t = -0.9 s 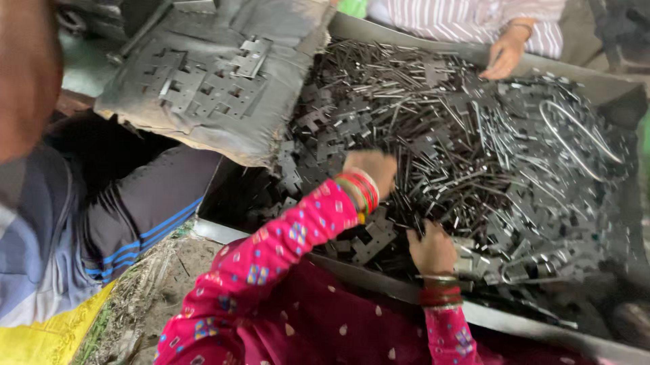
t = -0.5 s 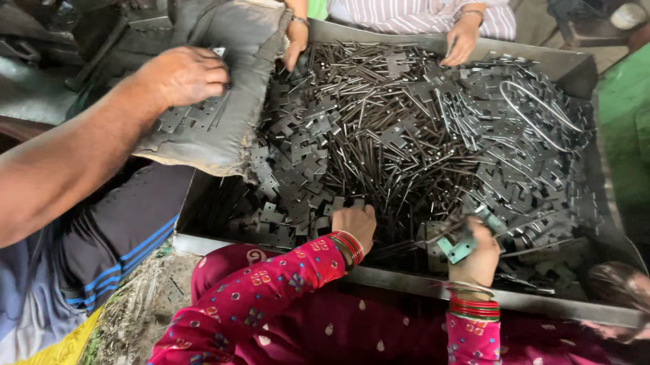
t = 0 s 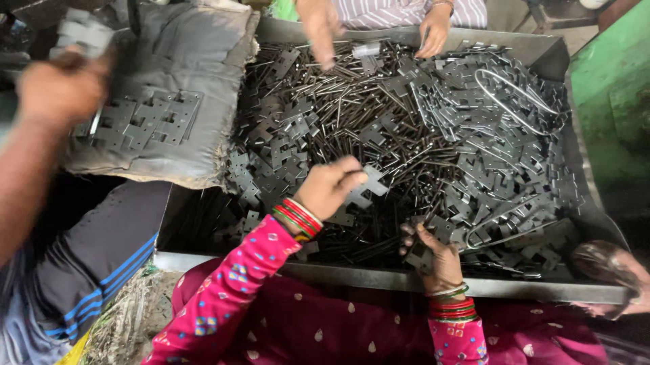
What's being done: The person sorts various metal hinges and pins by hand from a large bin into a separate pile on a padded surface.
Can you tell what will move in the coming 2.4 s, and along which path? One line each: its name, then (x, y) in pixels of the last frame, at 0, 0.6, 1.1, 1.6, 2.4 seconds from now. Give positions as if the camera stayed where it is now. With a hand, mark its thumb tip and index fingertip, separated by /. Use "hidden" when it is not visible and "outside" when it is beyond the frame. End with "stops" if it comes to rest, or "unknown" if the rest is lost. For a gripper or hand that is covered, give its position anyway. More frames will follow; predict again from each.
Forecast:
flat metal hinge leaf: (427, 246) (402, 236) (362, 166) (165, 112) hidden
notched metal hinge leaf: (367, 186) (397, 235) (358, 167) (158, 112) hidden
metal hinge leaf with holes: hidden hidden (421, 236) (429, 235) (412, 216)
left hand: (364, 171)/(358, 173) (399, 246)/(392, 221) (350, 182)/(353, 166) (174, 114)/(162, 103) (340, 214)/(341, 203)
right hand: (423, 227)/(418, 222) (419, 220)/(405, 214) (408, 230)/(437, 216) (450, 221)/(460, 218) (398, 213)/(397, 209)

